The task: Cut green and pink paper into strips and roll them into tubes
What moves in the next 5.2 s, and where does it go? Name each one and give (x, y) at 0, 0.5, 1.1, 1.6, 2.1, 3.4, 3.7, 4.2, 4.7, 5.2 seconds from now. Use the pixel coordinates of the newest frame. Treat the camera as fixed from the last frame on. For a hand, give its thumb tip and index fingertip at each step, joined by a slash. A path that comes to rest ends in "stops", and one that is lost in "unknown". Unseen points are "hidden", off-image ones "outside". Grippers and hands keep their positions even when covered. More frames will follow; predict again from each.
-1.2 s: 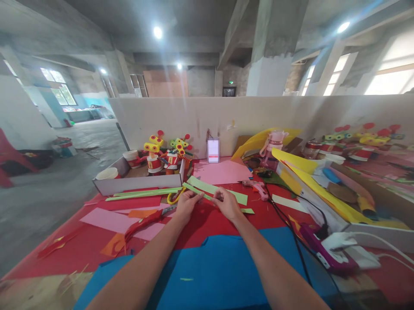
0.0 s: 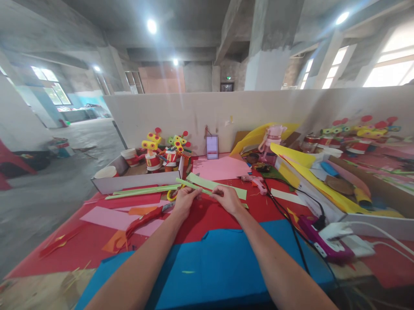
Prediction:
folded green paper strip: (208, 193) (223, 189) (225, 185) (225, 185) (222, 188) (213, 189) (212, 190) (211, 190) (209, 190) (206, 189)
left hand: (203, 188)/(201, 195) (202, 180)/(206, 176) (208, 160)/(210, 157) (209, 160)/(212, 157) (211, 192)/(216, 188) (212, 190)/(209, 196) (209, 188)/(207, 194) (211, 190)/(209, 196) stops
right hand: (210, 195)/(212, 197) (219, 188)/(219, 193) (224, 184)/(222, 187) (222, 184)/(220, 188) (219, 186)/(217, 190) (213, 192)/(213, 194) stops

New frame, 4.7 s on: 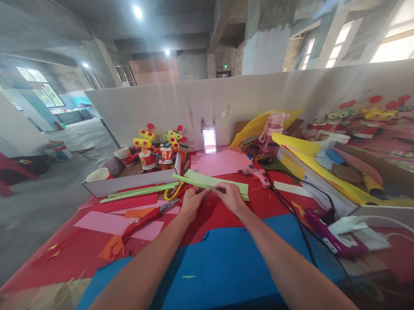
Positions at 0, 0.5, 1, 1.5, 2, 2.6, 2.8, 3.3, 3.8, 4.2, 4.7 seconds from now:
folded green paper strip: (207, 188) (205, 187) (203, 187) (203, 187) (198, 186) (194, 186) (192, 185) (192, 184) (189, 183) (188, 183) (185, 182)

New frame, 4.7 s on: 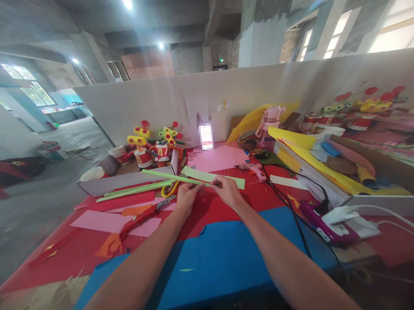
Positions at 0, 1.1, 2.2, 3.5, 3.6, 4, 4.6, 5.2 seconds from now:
folded green paper strip: (181, 179) (175, 177) (176, 181) (171, 180) (171, 180) (172, 177) (172, 178) (199, 179)
left hand: (207, 183)/(204, 190) (203, 181)/(201, 185) (207, 184)/(205, 189) (203, 181)/(201, 182) (203, 181)/(201, 182) (204, 181)/(202, 188) (199, 181)/(195, 189) (213, 195)/(213, 194)
right hand: (211, 186)/(211, 188) (213, 183)/(217, 185) (208, 185)/(208, 186) (211, 181)/(210, 182) (211, 181)/(210, 183) (211, 184)/(210, 185) (210, 187)/(210, 197) (201, 190)/(199, 186)

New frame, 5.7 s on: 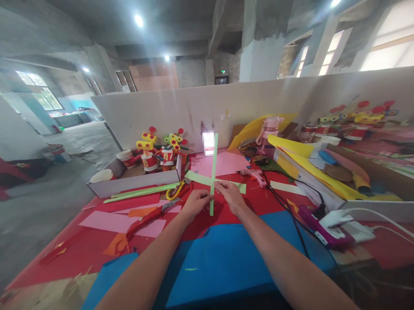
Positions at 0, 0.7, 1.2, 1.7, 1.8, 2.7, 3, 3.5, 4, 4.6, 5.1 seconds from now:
folded green paper strip: (213, 177) (222, 183) (227, 190) (224, 188) (224, 188) (212, 191) (217, 194) stops
left hand: (217, 196)/(213, 204) (223, 204)/(213, 212) (226, 214)/(220, 222) (228, 210)/(220, 219) (228, 209)/(221, 218) (212, 190)/(209, 196) (211, 190)/(209, 194) (207, 188)/(204, 192) (196, 183)/(191, 185) (213, 189)/(210, 195) (204, 184)/(199, 189)
right hand: (213, 184)/(213, 190) (219, 181)/(216, 186) (229, 174)/(226, 178) (230, 173)/(224, 177) (226, 175)/(219, 181) (210, 189)/(211, 201) (211, 191)/(213, 200) (212, 191)/(211, 198) (213, 193)/(213, 201) stops

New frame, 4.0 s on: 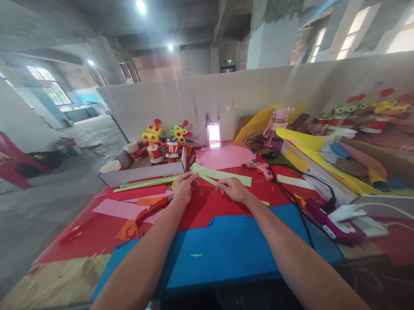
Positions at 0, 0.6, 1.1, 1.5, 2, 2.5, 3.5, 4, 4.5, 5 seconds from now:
folded green paper strip: (223, 186) (224, 185) (224, 187) (224, 189) (225, 185) (236, 190) (222, 184) (213, 181) (198, 171) (234, 172)
left hand: (200, 174)/(196, 177) (218, 180)/(215, 186) (208, 175)/(204, 181) (201, 173)/(197, 178) (199, 172)/(197, 172) (217, 181)/(213, 189) (210, 176)/(207, 183) (201, 173)/(199, 178) (181, 165)/(179, 168) (215, 175)/(214, 176)
right hand: (218, 184)/(217, 193) (217, 183)/(218, 191) (216, 184)/(215, 193) (215, 186)/(215, 195) (220, 181)/(219, 189) (216, 184)/(218, 193) (216, 182)/(219, 192) (222, 183)/(222, 191) (234, 174)/(232, 181) (216, 173)/(209, 176)

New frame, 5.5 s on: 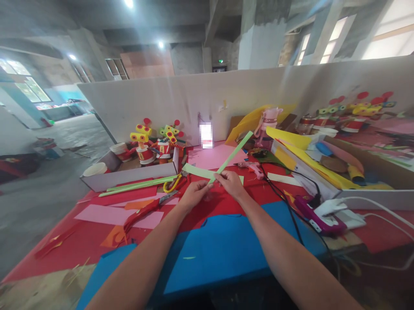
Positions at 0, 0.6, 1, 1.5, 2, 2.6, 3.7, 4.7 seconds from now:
folded green paper strip: (225, 164) (223, 178) (220, 180) (222, 189) (217, 211) (213, 218) (207, 200) (210, 202)
left hand: (213, 184)/(212, 190) (216, 195)/(215, 206) (210, 196)/(209, 207) (208, 182)/(211, 191) (213, 174)/(209, 184) (218, 178)/(215, 187) (219, 180)/(219, 188) (218, 180)/(219, 187)
right hand: (214, 172)/(217, 182) (233, 161)/(234, 171) (239, 158)/(239, 166) (215, 174)/(211, 182) (208, 184)/(210, 195) (215, 173)/(210, 178) (217, 171)/(218, 178) (214, 175)/(216, 183)

